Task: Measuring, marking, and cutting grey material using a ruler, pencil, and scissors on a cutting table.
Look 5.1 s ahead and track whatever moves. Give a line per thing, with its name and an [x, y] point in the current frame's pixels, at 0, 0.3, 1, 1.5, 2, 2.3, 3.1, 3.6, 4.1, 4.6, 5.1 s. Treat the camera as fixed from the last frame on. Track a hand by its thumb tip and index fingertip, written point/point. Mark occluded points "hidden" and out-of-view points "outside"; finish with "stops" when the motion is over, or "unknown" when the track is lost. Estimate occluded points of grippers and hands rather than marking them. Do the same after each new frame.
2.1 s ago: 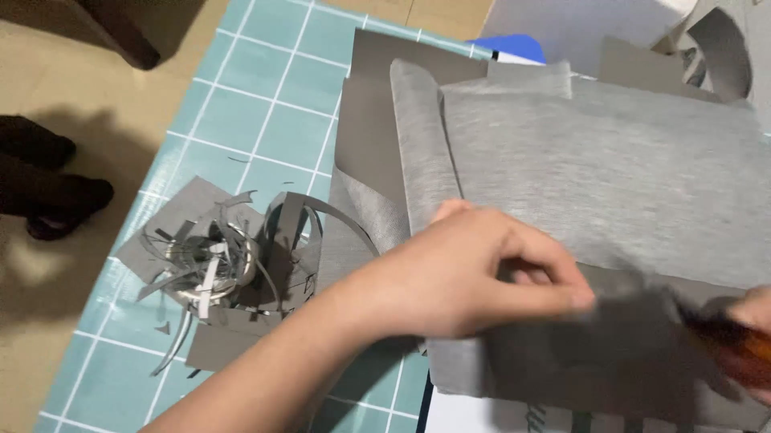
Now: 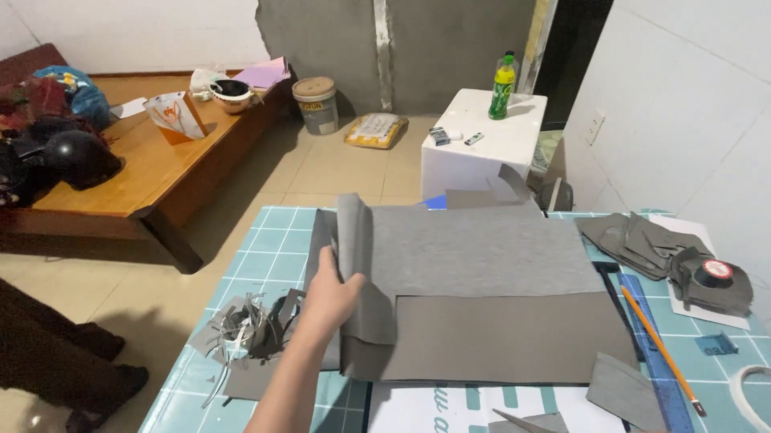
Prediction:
stack of large grey sheets: [470, 289] [461, 294] [456, 294] [465, 291] [447, 256] [433, 208] [341, 242] [332, 233] [340, 233] stops
L-shaped grey scrap strip: hidden hidden hidden hidden hidden hidden hidden hidden hidden [191, 240] [268, 321]
left hand: [356, 276]/[343, 260] [353, 274]/[322, 265] [338, 233]/[318, 250] [352, 273]/[342, 245] [348, 226]/[347, 175] [302, 166]/[302, 124] [248, 206]/[249, 189] [243, 226]/[234, 220] [206, 260]/[218, 218] [184, 237]/[194, 205] [274, 315]/[272, 283]
right hand: [676, 406]/[675, 412] [567, 350]/[575, 358] [536, 324]/[543, 338] [516, 324]/[524, 338] [579, 264]/[588, 263] [579, 262]/[596, 245] [560, 257]/[554, 260] [588, 302]/[579, 304] [598, 375]/[589, 366] [610, 382]/[599, 372] [605, 395]/[592, 382]

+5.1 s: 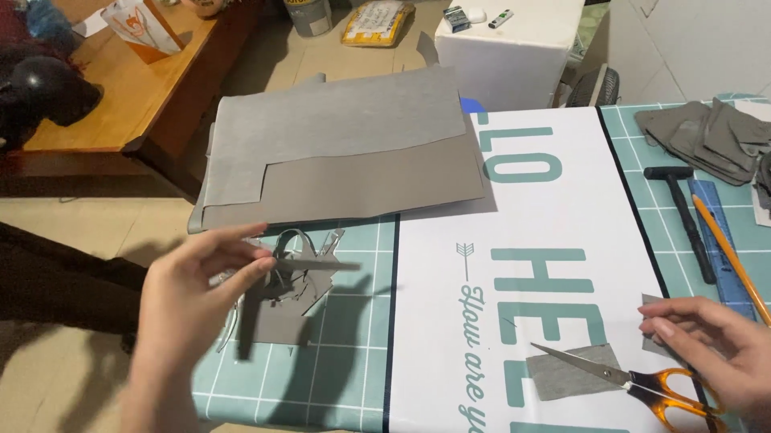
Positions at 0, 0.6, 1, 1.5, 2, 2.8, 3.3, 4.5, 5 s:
orange-handled scissors: [630, 381] [629, 381] [630, 386] [660, 363] [679, 348] [747, 356] [662, 406] outside outside
small grey rectangular piece: [573, 373] [573, 373] [573, 373] [573, 373] [580, 365] [572, 336] [536, 291] [547, 305] [548, 305]
L-shaped grey scrap strip: [263, 274] [291, 294] stops
left hand: [271, 264]/[263, 225] [277, 275]/[286, 277] [548, 365]/[514, 336] [505, 339]/[508, 322] [576, 387]/[557, 337] [571, 339]/[570, 290] [547, 304]/[545, 318] [554, 317]/[530, 341] [557, 317]/[530, 341]
right hand: [662, 324]/[644, 309] [662, 395]/[660, 380] outside/[684, 394] [716, 412]/[717, 387] [699, 397]/[700, 377] [624, 388]/[645, 348] [681, 397]/[663, 391] outside outside

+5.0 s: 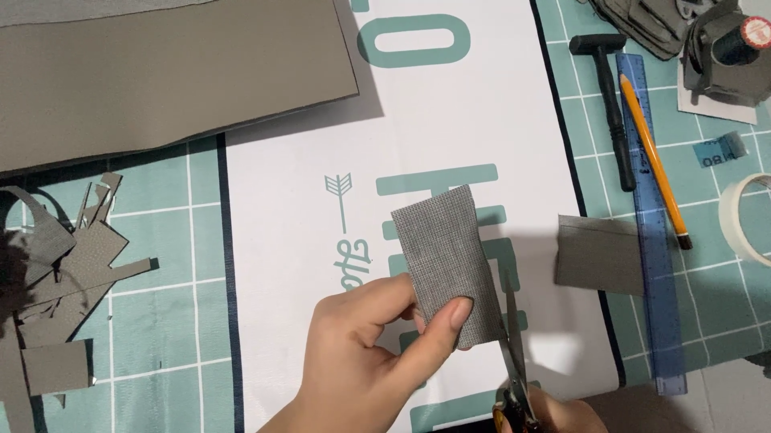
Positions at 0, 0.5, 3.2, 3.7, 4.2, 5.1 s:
orange-handled scissors: [516, 387] [518, 387] hidden hidden [488, 368] [472, 334]
small grey rectangular piece: [447, 267] [447, 269] [444, 287] [458, 304] [459, 305] [424, 399]
left hand: [459, 308]/[422, 348] [459, 307]/[419, 350] [455, 311]/[396, 355] [472, 327]/[422, 371] [471, 326]/[420, 371] [373, 350]/[408, 327]
right hand: [510, 421]/[501, 391] [513, 381]/[508, 413] unknown

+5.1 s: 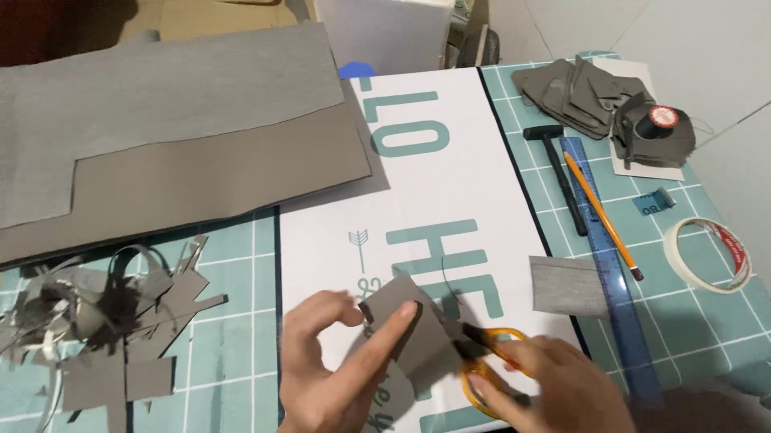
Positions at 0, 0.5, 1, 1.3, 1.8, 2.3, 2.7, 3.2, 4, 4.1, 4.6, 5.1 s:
orange-handled scissors: [464, 343] [442, 332] stops
small grey rectangular piece: [412, 333] [445, 330] [621, 291] [598, 300] [591, 308] [563, 308] [519, 275] [431, 246] [447, 248] stops
grey rectangular piece with pencil line: [569, 286] [569, 286] [569, 286] [569, 286] [569, 286] [567, 273] [526, 261] [429, 211] [441, 210] stops
left hand: [383, 321]/[404, 300] [400, 302]/[443, 299] [443, 279]/[437, 280] [381, 311]/[407, 301] [331, 325]/[328, 298] [526, 280]/[516, 259] [517, 275]/[478, 205] [415, 247]/[423, 231] [408, 237]/[426, 253] [406, 235]/[435, 230] [401, 238]/[411, 262] [404, 237]/[428, 243]
right hand: [479, 381]/[495, 351] [459, 357]/[472, 364] [630, 312]/[624, 311] [622, 307]/[634, 285] [617, 299]/[613, 286] [556, 314]/[570, 265] [514, 293]/[519, 250] [453, 232]/[444, 226] [468, 268]/[475, 254] [467, 268]/[476, 255] [482, 238]/[475, 243] [481, 247]/[481, 244]

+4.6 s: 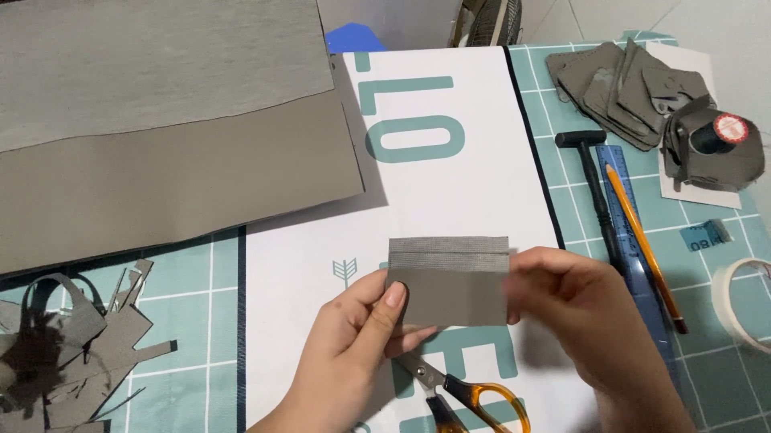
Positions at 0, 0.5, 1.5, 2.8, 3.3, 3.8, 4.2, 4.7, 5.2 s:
orange-handled scissors: [436, 385] [436, 385] [436, 385] [436, 385] [436, 385] [436, 385] [436, 385] [436, 385] [456, 401]
small grey rectangular piece: [448, 296] [454, 297] [459, 299] [457, 302] [451, 312] [455, 299] [454, 300] [452, 302] [490, 303]
grey rectangular piece with pencil line: [448, 254] [454, 253] [460, 255] [457, 256] [450, 266] [455, 263] [454, 267] [453, 279] [490, 277]
left hand: [399, 289]/[411, 321] [403, 294]/[434, 295] [402, 295]/[439, 276] [398, 283]/[434, 300] [429, 312]/[443, 279] [388, 298]/[391, 239] [488, 386]/[475, 309] [501, 389]/[489, 318] [477, 310]/[486, 317]
right hand: [502, 284]/[491, 288] [499, 293]/[497, 286] [497, 301]/[529, 312] [494, 316]/[530, 304] [488, 319]/[516, 310] [496, 291]/[495, 290] [493, 289]/[509, 292] [521, 348]/[524, 339] outside/[505, 414]

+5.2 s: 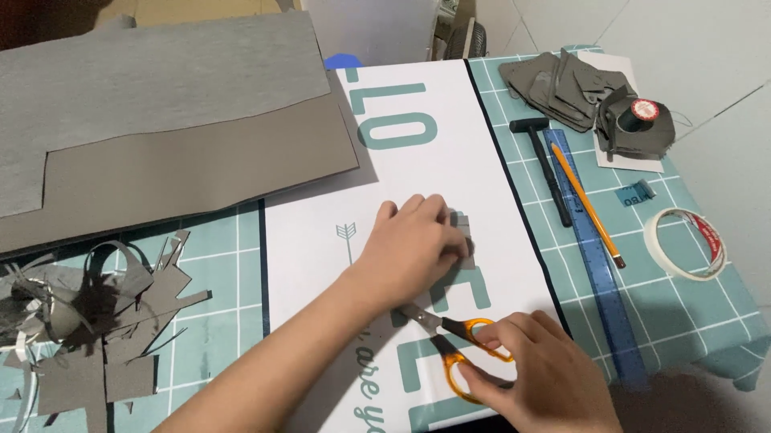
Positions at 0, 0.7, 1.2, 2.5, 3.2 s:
orange-handled scissors: [441, 328] [465, 326] stops
small grey rectangular piece: [463, 248] [432, 247] [435, 243] [441, 239] [447, 253]
grey rectangular piece with pencil line: [459, 221] [435, 221] [439, 220] [445, 209] [458, 214]
left hand: [453, 254]/[461, 260] [419, 248]/[414, 200] [416, 242]/[423, 222] [421, 226]/[371, 226] [420, 250]/[444, 241]
right hand: [462, 371]/[483, 340] [472, 253]/[480, 234] [461, 245]/[475, 224] [477, 238]/[486, 237] [483, 265]/[489, 283]

